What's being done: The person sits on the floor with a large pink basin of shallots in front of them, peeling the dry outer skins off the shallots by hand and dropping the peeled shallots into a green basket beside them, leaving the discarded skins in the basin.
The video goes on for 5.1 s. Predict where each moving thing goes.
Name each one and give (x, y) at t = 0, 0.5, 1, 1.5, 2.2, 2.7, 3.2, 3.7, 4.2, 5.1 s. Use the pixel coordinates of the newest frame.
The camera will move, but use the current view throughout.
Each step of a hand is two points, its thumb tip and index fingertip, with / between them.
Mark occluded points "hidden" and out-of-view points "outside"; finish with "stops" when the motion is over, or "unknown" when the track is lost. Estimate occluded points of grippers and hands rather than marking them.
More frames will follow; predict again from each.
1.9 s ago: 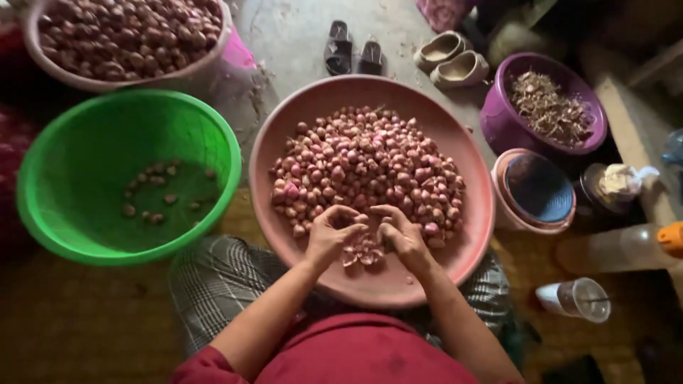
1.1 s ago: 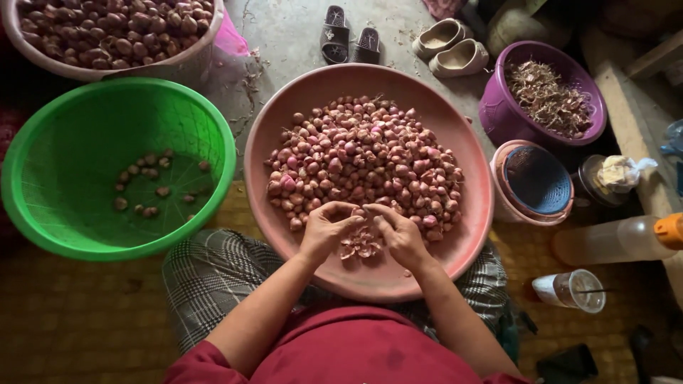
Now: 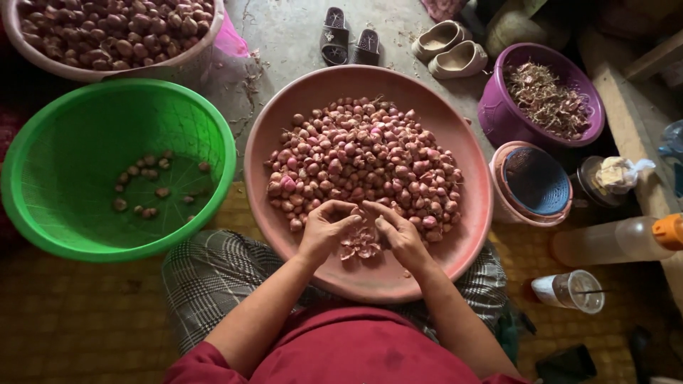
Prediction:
small green-handled knife: (382, 235) (369, 223) (364, 214) (368, 205) (380, 207) (390, 209) (382, 202) (386, 202) (381, 200) (394, 197)
small pink shallot: (357, 213) (342, 200) (338, 200) (343, 192) (358, 187) (360, 181) (355, 183) stops
left hand: (355, 215)/(355, 206) (336, 202)/(341, 192) (339, 200)/(335, 196) (342, 194)/(341, 187) (352, 192)/(349, 183) (351, 185)/(356, 174) (353, 190)/(350, 178) (357, 188)/(354, 184) (352, 189)/(347, 180) (352, 188)/(350, 179)
right hand: (377, 223)/(365, 209) (363, 204)/(350, 190) (358, 211)/(348, 195) (359, 202)/(350, 189) (376, 202)/(367, 189) (392, 189)/(381, 174) (377, 196)/(368, 181) (378, 202)/(370, 186) (374, 196)/(365, 177) (371, 199)/(357, 188)

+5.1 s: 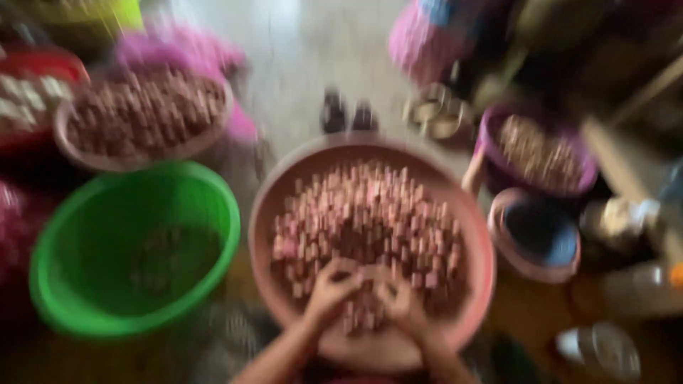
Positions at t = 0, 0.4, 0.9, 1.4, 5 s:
small green-handled knife: (399, 285) (404, 284) (387, 260) (381, 280) hidden
small pink shallot: (365, 273) (354, 283) hidden hidden hidden
left hand: (362, 277)/(359, 268) (351, 280)/(350, 279) (349, 281)/(351, 279) (362, 269)/(369, 267) (363, 233)/(364, 226)
right hand: (379, 286)/(367, 276) (390, 282)/(391, 265) (386, 273)/(391, 254) (373, 278)/(376, 265) (376, 246)/(372, 233)

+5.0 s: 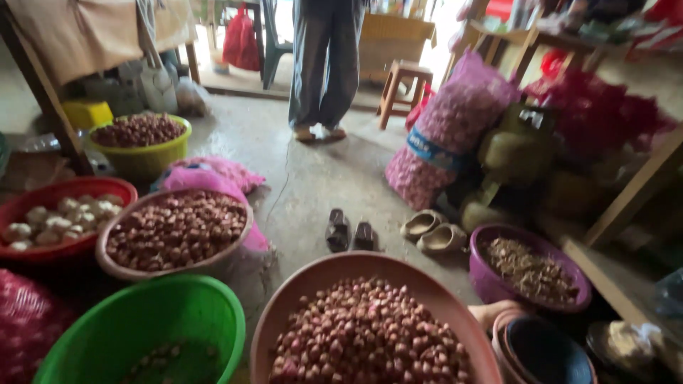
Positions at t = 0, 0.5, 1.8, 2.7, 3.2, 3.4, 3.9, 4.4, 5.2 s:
small green-handled knife: hidden outside outside (417, 366) outside outside hidden hidden outside
left hand: (367, 356)/(368, 348) outside outside outside outside outside outside/(373, 383) outside outside
right hand: (380, 373)/(375, 357) outside outside (415, 372)/(417, 355) outside outside outside/(373, 383) outside outside

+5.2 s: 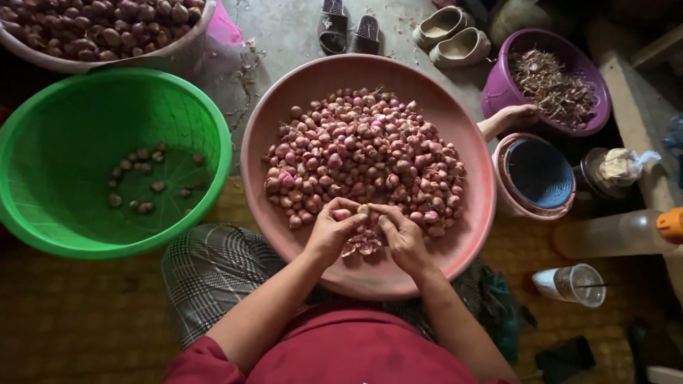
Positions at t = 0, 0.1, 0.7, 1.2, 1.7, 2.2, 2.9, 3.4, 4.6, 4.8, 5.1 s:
small green-handled knife: (382, 228) (384, 231) (389, 234) (389, 238) (394, 240) (399, 233) (391, 220) (387, 234) (384, 217) (388, 214) (388, 220)
reddish shallot: hidden hidden hidden hidden hidden hidden (344, 191) (362, 216) (367, 210) (373, 213) (370, 215)
left hand: (361, 213)/(359, 208) (360, 214)/(357, 209) (356, 217)/(357, 202) (355, 211)/(359, 201) (355, 211)/(364, 204) (301, 180)/(300, 167) (350, 201)/(346, 193) (360, 216)/(361, 212) (367, 216)/(364, 213) (366, 217)/(366, 210) (364, 211)/(363, 213)
right hand: (382, 218)/(371, 206) (383, 218)/(373, 204) (386, 215)/(375, 204) (387, 217)/(375, 203) (389, 220)/(376, 206) (399, 213)/(389, 204) (375, 223)/(379, 204) (380, 219)/(374, 202) (377, 216)/(374, 207) (373, 213)/(374, 210) (373, 216)/(372, 216)

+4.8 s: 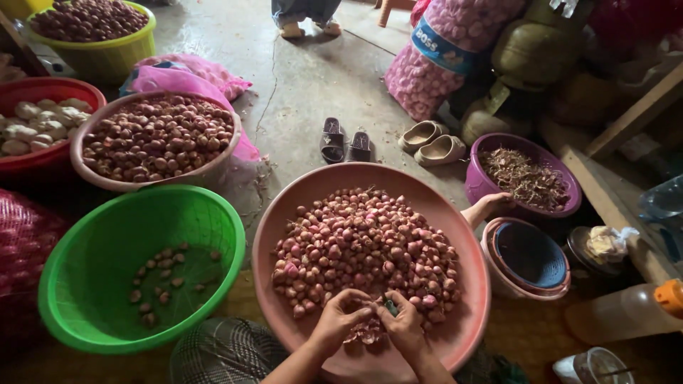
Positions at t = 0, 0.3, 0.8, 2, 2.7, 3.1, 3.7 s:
small green-handled knife: (390, 305) (390, 311) (395, 306) (384, 323) (386, 323) (379, 323) (386, 307)
reddish shallot: (375, 304) (372, 306) (376, 302) (361, 298) (359, 298) (353, 296) (363, 315)
left hand: (368, 309)/(368, 301) (365, 303)/(365, 305) (369, 305)/(368, 299) (358, 303)/(358, 291) (356, 303)/(358, 288) (353, 303)/(352, 285) (361, 316)/(365, 307)
right hand: (374, 304)/(376, 302) (375, 307)/(374, 308) (374, 318)/(372, 304) (379, 303)/(370, 291) (380, 303)/(370, 292) (375, 307)/(363, 295) (370, 307)/(368, 308)

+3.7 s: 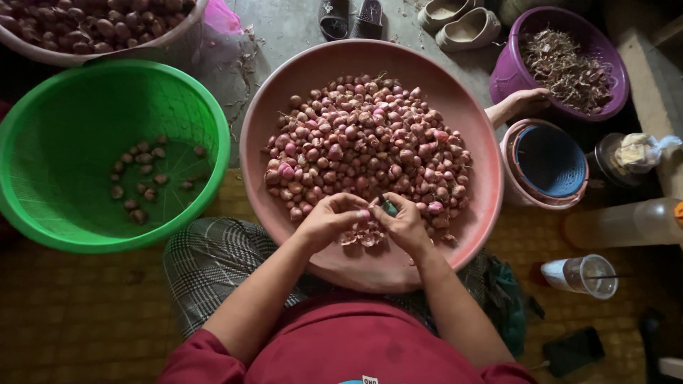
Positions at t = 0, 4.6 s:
left hand: (361, 215)/(365, 206) (361, 134)/(356, 129)
right hand: (370, 206)/(368, 207) (354, 154)/(346, 142)

